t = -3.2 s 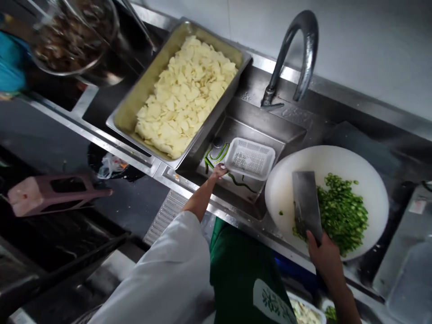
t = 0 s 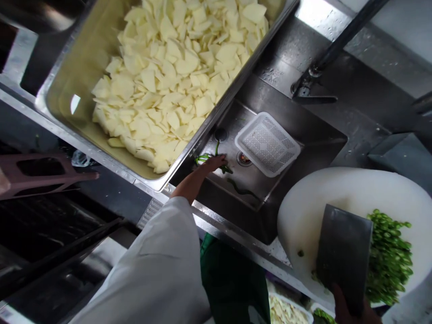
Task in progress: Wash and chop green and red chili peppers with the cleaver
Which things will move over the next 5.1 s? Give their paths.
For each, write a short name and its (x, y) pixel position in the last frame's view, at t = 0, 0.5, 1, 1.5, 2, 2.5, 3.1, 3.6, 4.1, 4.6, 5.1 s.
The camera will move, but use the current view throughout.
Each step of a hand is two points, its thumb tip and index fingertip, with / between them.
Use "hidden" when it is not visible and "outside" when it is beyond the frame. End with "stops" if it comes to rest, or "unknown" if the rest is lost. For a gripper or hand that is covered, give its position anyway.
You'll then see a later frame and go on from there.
steel cleaver: hidden (341, 254) (310, 248) (343, 252) (347, 253) (344, 253) (343, 256) (310, 256) (334, 261) (344, 256) (346, 259)
bunch of long green chili peppers: (211, 160) (222, 168) (243, 182) (323, 272) (316, 255) (322, 262) (290, 237) (299, 244) (307, 251) (314, 257) (325, 272)

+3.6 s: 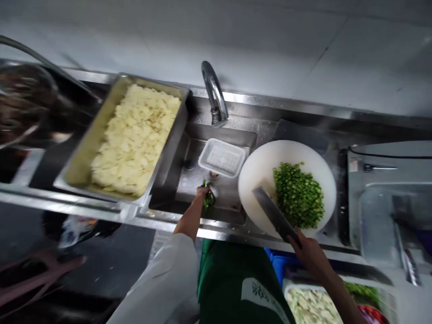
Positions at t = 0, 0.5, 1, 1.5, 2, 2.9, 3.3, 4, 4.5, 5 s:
steel cleaver: (275, 214) (289, 208) (288, 199) (283, 198) (285, 199) (276, 185) (274, 183) (273, 184) (281, 188) (279, 191)
bunch of long green chili peppers: (231, 191) (239, 194) (247, 197) (257, 202) (252, 200) (252, 200) (251, 202) (251, 201) (255, 204) (255, 204)
right hand: (290, 237)/(290, 235) (301, 233)/(303, 232) (297, 223)/(299, 226) (292, 228)/(289, 226) (293, 226)/(292, 225) (286, 214)/(286, 213) (282, 211)/(281, 211) (282, 213)/(282, 212) (290, 217)/(290, 217) (287, 218)/(287, 217)

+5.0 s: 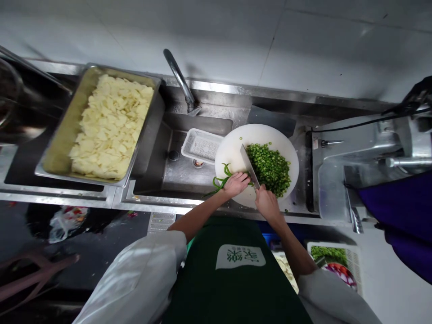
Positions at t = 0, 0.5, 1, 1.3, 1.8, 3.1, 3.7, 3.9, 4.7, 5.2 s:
steel cleaver: (250, 167) (247, 164) (252, 165) (250, 165) (248, 163) (244, 161) (252, 162) (251, 163) (249, 162) (248, 158)

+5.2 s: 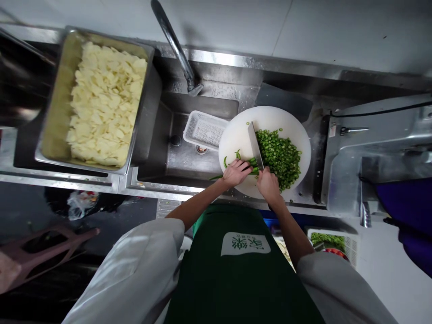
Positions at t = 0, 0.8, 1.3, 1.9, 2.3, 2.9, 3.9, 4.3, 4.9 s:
steel cleaver: (255, 147) (254, 151) (258, 150) (257, 150) (256, 151) (256, 151) (255, 156) stops
left hand: (248, 172)/(252, 170) (250, 173)/(252, 170) (253, 173)/(256, 170) (238, 173)/(240, 170) (241, 169)/(242, 166) (249, 175)/(252, 172) stops

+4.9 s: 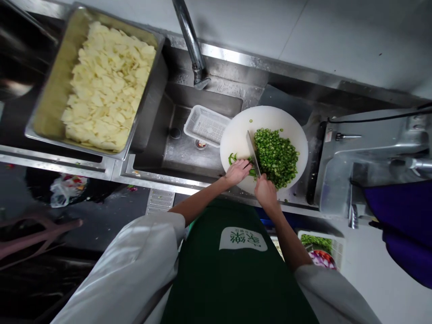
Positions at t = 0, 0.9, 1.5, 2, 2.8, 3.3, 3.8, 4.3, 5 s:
left hand: (249, 171)/(250, 168) (249, 171)/(250, 168) (249, 170)/(250, 167) (248, 170)/(249, 168) (248, 169)/(249, 168) (249, 170)/(252, 167) (249, 169)/(251, 167) (240, 174)/(241, 171) (243, 160)/(246, 160)

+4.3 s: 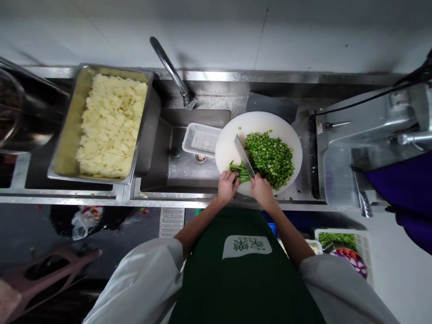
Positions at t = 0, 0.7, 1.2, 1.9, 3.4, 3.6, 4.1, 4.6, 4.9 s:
left hand: (239, 178)/(239, 176) (239, 164)/(242, 164) (241, 176)/(241, 171) (245, 178)/(244, 174) (244, 175)/(245, 173) (244, 175)/(245, 173) (252, 173)/(252, 170) (245, 174)/(248, 172) (246, 174)/(248, 171)

